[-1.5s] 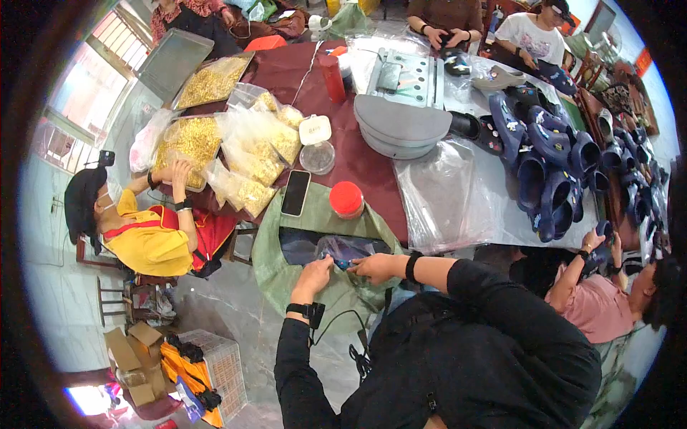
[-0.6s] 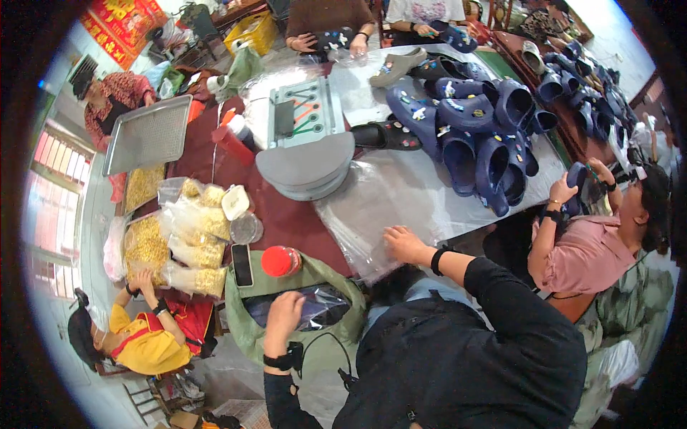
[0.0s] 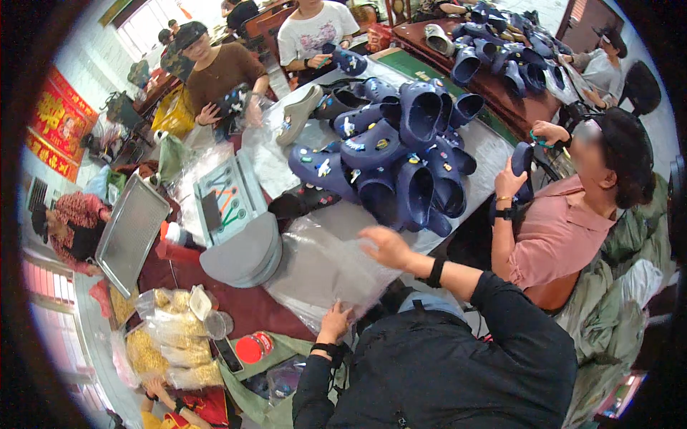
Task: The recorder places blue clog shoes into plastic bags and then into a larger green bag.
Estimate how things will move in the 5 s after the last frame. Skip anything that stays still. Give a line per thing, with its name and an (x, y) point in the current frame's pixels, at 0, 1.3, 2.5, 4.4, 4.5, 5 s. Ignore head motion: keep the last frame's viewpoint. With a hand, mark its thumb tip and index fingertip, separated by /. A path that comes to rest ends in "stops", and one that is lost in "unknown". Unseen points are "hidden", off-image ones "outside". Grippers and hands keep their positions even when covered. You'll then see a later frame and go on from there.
navy clog with white logo charm: hidden (382, 283) (392, 320) (367, 312) (363, 312) (347, 303)
left hand: (348, 322)/(352, 309) (351, 317)/(343, 297) (340, 305)/(339, 296) (323, 300)/(318, 285) stops
right hand: (364, 247)/(362, 236) (419, 274)/(412, 271) (429, 318)/(427, 315) (394, 318)/(393, 315) (386, 318)/(387, 311) (384, 317)/(379, 299)

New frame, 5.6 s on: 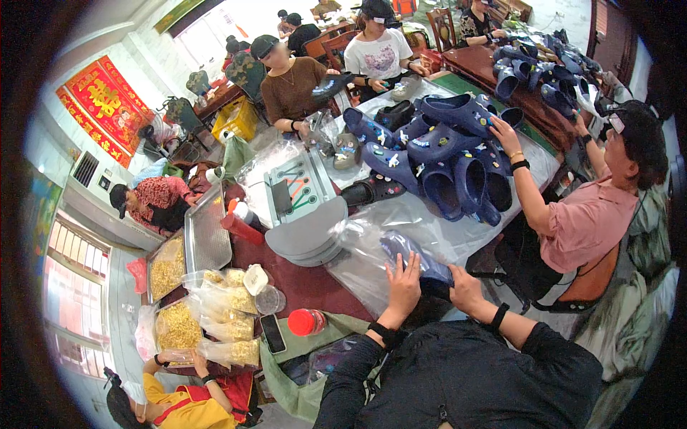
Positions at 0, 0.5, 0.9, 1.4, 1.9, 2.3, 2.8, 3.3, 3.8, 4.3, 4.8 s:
navy clog with white logo charm: (416, 263) (405, 248) (405, 242) (405, 242) (398, 240) (390, 240) (384, 238) (381, 240) (376, 262) (397, 297) (406, 280)
clear plastic bag: (386, 247) (390, 239) (396, 227) (393, 227) (399, 230) (384, 237) (375, 235) (365, 239) (370, 250) (395, 272) (404, 255)
left hand: (417, 275)/(417, 256) (429, 269)/(437, 249) (391, 270)/(381, 247) (396, 273)/(386, 248) (393, 284)/(380, 259) (403, 275)/(408, 256) (357, 265)/(353, 254) (366, 255)/(380, 247) (323, 248)/(341, 237) (328, 251)/(347, 252) (339, 217)/(351, 222)
right hand: (452, 288)/(450, 266) (444, 275)/(443, 256) (434, 265)/(437, 253) (423, 264)/(427, 252) (418, 270)/(426, 243) (417, 275)/(417, 249) (418, 272)/(417, 247) (408, 288)/(412, 256) (428, 291)/(422, 262) (466, 287)/(442, 272) (472, 281)/(448, 264)

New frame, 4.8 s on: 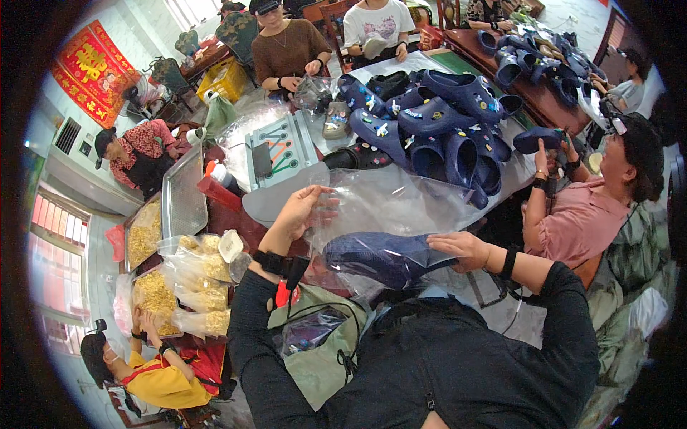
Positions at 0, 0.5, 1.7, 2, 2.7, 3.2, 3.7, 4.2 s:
navy clog with white logo charm: (386, 257) (397, 221) (375, 206) (372, 209) (357, 221) (354, 225) (354, 220) (348, 222)
clear plastic bag: (386, 231) (390, 207) (375, 209) (374, 214) (367, 218) (367, 219) (372, 217) (370, 226)
left hand: (320, 186)/(332, 191) (431, 232)/(414, 200) (389, 261)/(366, 244) (381, 259)/(380, 260) (363, 260)/(371, 258) (378, 267)/(353, 253) (370, 259)/(354, 259) (364, 261)/(346, 261)
right hand: (455, 264)/(432, 245) (429, 259)/(427, 232) (394, 240)/(405, 219) (384, 237)/(397, 218) (373, 263)/(375, 238) (376, 267)/(379, 244) (393, 243)/(395, 220) (407, 252)/(405, 240)

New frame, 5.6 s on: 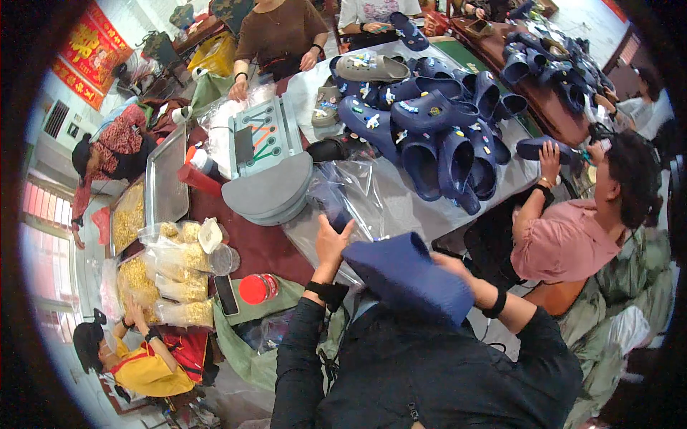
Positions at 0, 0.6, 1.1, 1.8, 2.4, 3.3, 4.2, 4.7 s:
navy clog with white logo charm: (330, 202) (334, 204) (332, 202) (324, 216) (328, 208) (323, 209) (338, 212) hidden
navy clog with cartoon charms: (410, 279) (394, 275) (368, 263) (350, 249) (358, 256) (359, 257) (363, 255) (342, 247)
clear plastic bag: (346, 204) (346, 208) (347, 203) (344, 200) (344, 209) (341, 213) (340, 219) (338, 220)
left hand: (353, 221)/(325, 215) (349, 226)/(327, 221) (347, 221)/(328, 222) (340, 248)/(329, 239) (349, 267)/(335, 253) (353, 273)/(337, 263) (359, 286)/(337, 268) (330, 272)/(312, 270)
right hand: (426, 268)/(413, 260) (402, 293)/(407, 279) (391, 280)/(392, 269) (381, 260)/(377, 248) (380, 247)/(374, 236) (381, 227)/(378, 224) (386, 261)/(383, 257) (362, 257)/(365, 253)

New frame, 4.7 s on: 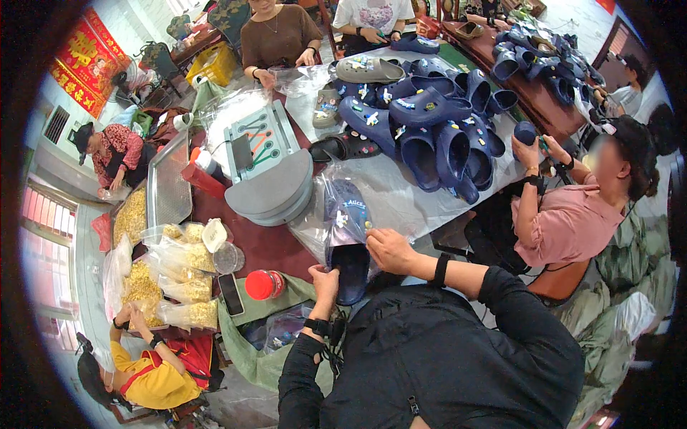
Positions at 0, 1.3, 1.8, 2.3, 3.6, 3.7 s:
navy clog with cartoon charms: (348, 241) (342, 227) (342, 215) (359, 199) (345, 307) (346, 310)
clear plastic bag: (343, 212) (346, 210) (344, 210) (359, 194) (347, 309) (349, 312)
left hand: (336, 267)/(318, 265) (334, 266)/(328, 262) (333, 254)/(330, 251) (341, 251)/(320, 241) (362, 284)/(372, 294) (367, 288)/(376, 299)
right hand: (369, 245)/(371, 242) (353, 241)/(358, 240) (350, 258)/(354, 255) (376, 183)/(380, 194) (409, 260)/(348, 230) (403, 266)/(346, 240)

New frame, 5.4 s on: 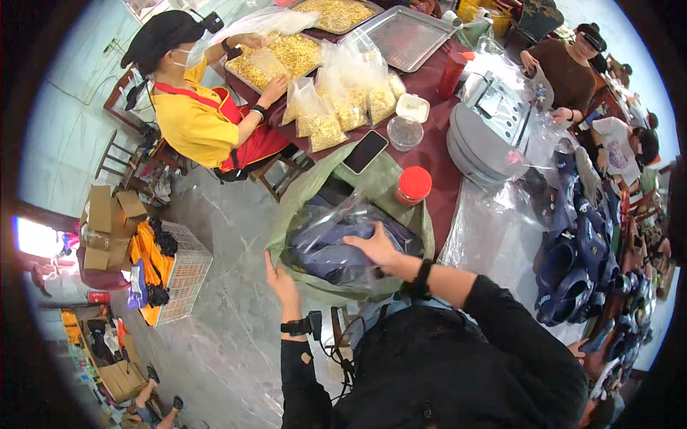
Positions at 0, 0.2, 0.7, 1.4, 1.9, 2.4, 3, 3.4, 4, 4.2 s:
navy clog with white logo charm: (335, 261) (316, 251) (323, 242) (340, 247) hidden hidden hidden hidden hidden hidden
navy clog with cartoon charms: (343, 236) (329, 224) (343, 223) (365, 227) (365, 227) (365, 227) (365, 227) (365, 227) (365, 227) hidden
clear plastic bag: (339, 242) (326, 230) (340, 229) (365, 229) (365, 229) (365, 229) (365, 229) (365, 229) (365, 229) hidden
clear plastic bag: (488, 231) (488, 231) (488, 231) (488, 231) (488, 231) (513, 189) (490, 216) (481, 218) (488, 224) (488, 223)
large green woven sack: (349, 231) (350, 224) (353, 221) (364, 226) (371, 227) (369, 236) (463, 223) stops
left hand: (281, 263)/(269, 249) (278, 260)/(271, 245) (279, 257)/(276, 245) (303, 233)/(303, 225) (312, 208)/(311, 207) (317, 216)/(317, 212) (469, 237)/(471, 220) (477, 270)/(498, 239) (463, 268)/(483, 244) (464, 250)/(483, 237)
right hand: (346, 239)/(368, 224) (327, 234)/(343, 225) (334, 233)/(345, 229) (385, 301)/(394, 298) (383, 288)/(392, 285) (502, 222)/(513, 208) (536, 192)/(534, 187) (488, 264)/(488, 260) stops

